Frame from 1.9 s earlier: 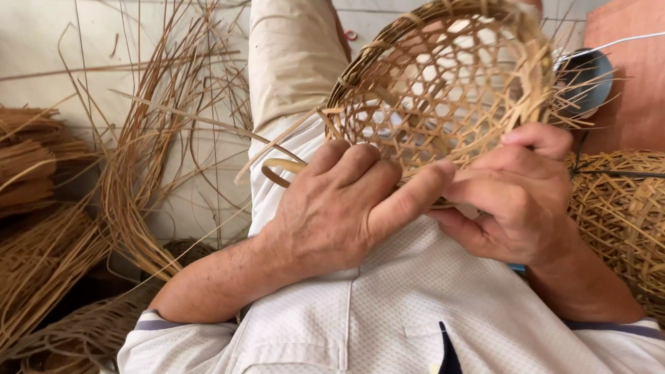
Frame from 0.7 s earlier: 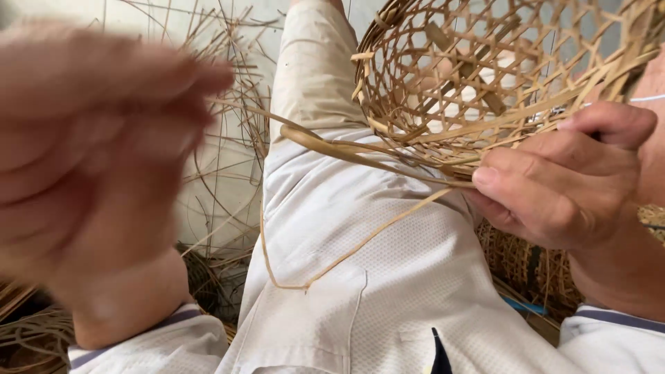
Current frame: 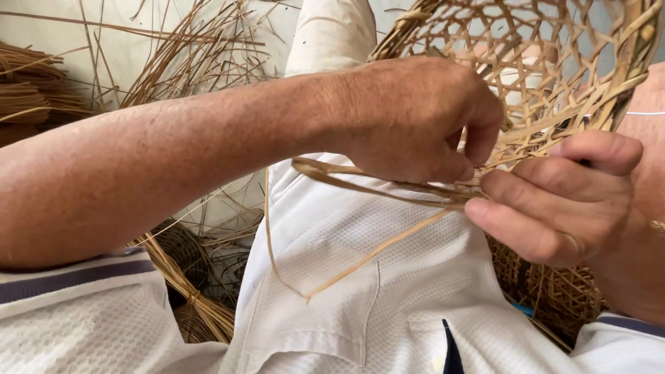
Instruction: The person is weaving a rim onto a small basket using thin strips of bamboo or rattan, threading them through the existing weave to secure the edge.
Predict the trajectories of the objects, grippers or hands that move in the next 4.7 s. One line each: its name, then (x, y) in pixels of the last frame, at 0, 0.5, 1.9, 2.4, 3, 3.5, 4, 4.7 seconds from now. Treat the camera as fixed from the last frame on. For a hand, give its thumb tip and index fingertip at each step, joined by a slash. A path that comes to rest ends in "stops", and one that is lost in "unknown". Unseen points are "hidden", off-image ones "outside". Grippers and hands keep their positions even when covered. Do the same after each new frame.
small woven basket: (519, 73) (585, 55) (460, 82) (435, 77) (419, 94) (409, 112) (419, 90) (403, 87)
wide bamboo rim strip: (322, 169) (488, 150) (284, 78) (275, 130) (301, 142) (293, 147) (291, 164) (284, 132)
thin rattan binding strip: (308, 297) (369, 236) (366, 241) (327, 264) (294, 286) (279, 278) (290, 253) (286, 245)
left hand: (458, 172)/(460, 167) (458, 139)/(452, 111) (207, 59)/(197, 35) (211, 94)/(198, 56) (387, 51)/(388, 49) (448, 19)/(469, 4) (384, 48)/outside (348, 65)/(385, 50)
right hand: (476, 190)/(473, 203) (510, 145)/(535, 147) (456, 144)/(484, 130) (417, 169)/(436, 152) (400, 167)/(397, 164) (399, 172)/(380, 172) (405, 168)/(388, 160) (404, 178)/(386, 167)

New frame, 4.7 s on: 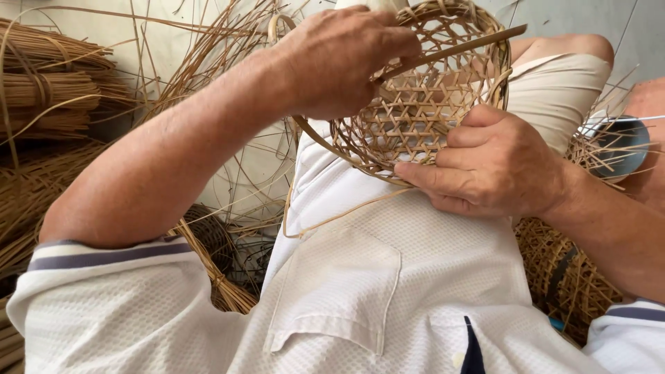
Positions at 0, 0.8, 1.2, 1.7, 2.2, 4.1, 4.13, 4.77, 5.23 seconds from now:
small woven basket: (426, 91) (421, 93) (415, 99) (461, 89) (447, 82) (416, 101) (417, 100) (441, 107) (428, 100)
wide bamboo rim strip: (306, 127) (313, 111) (314, 134) (355, 97) (410, 48) (385, 41) (387, 42) (356, 1) (285, 50)
thin rattan binding strip: (299, 235) (298, 220) (298, 232) (307, 199) (357, 147) (344, 63) (339, 63) hidden hidden
left hand: (374, 68)/(411, 56) (386, 40)/(413, 37) (376, 62)/(353, 59) (432, 81)/(455, 59) (417, 115)/(426, 91) unknown
right hand: (419, 180)/(402, 168) (418, 173)/(400, 163) (416, 176)/(401, 170) (442, 153)/(426, 138) (467, 137)/(462, 113) (453, 145)/(438, 123) (452, 143)/(438, 123) (456, 136)/(445, 118) (464, 130)/(431, 111)

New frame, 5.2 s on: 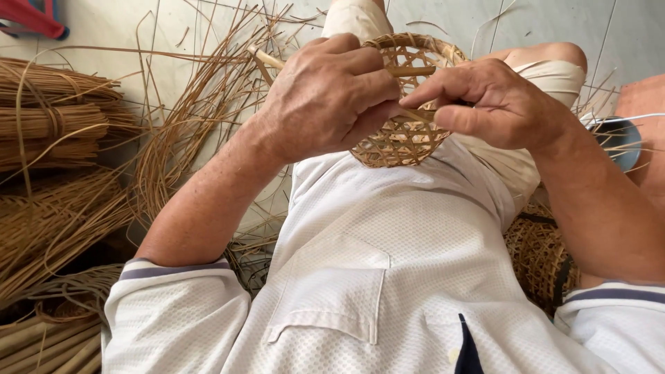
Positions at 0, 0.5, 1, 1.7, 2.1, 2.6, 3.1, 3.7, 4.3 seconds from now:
small woven basket: (407, 99) (414, 72) (408, 110) (405, 95) (406, 98) (416, 83) (415, 92) stops
wide bamboo rim strip: (270, 60) (304, 43) (303, 20) (345, 61) (377, 109) (313, 43) (302, 44) (367, 142) (375, 134)
thin rattan binding strip: hidden hidden hidden (331, 240) (336, 247) (334, 255) (342, 252) (330, 263) (345, 261)
left hand: (406, 101)/(383, 99) (422, 114)/(409, 105) (416, 93)/(394, 85) (352, 120)/(360, 99) (373, 94)/(360, 89) (385, 151)/(404, 128) (366, 122)/(385, 121) (334, 139)/(350, 147) (366, 138)/(373, 133)
right hand: (445, 125)/(412, 109) (438, 115)/(424, 118) (438, 127)/(425, 107) (417, 151)/(411, 130) (423, 153)/(411, 117) (423, 158)/(411, 94) (436, 147)/(435, 131) (426, 167)/(432, 156) (445, 162)/(449, 152)

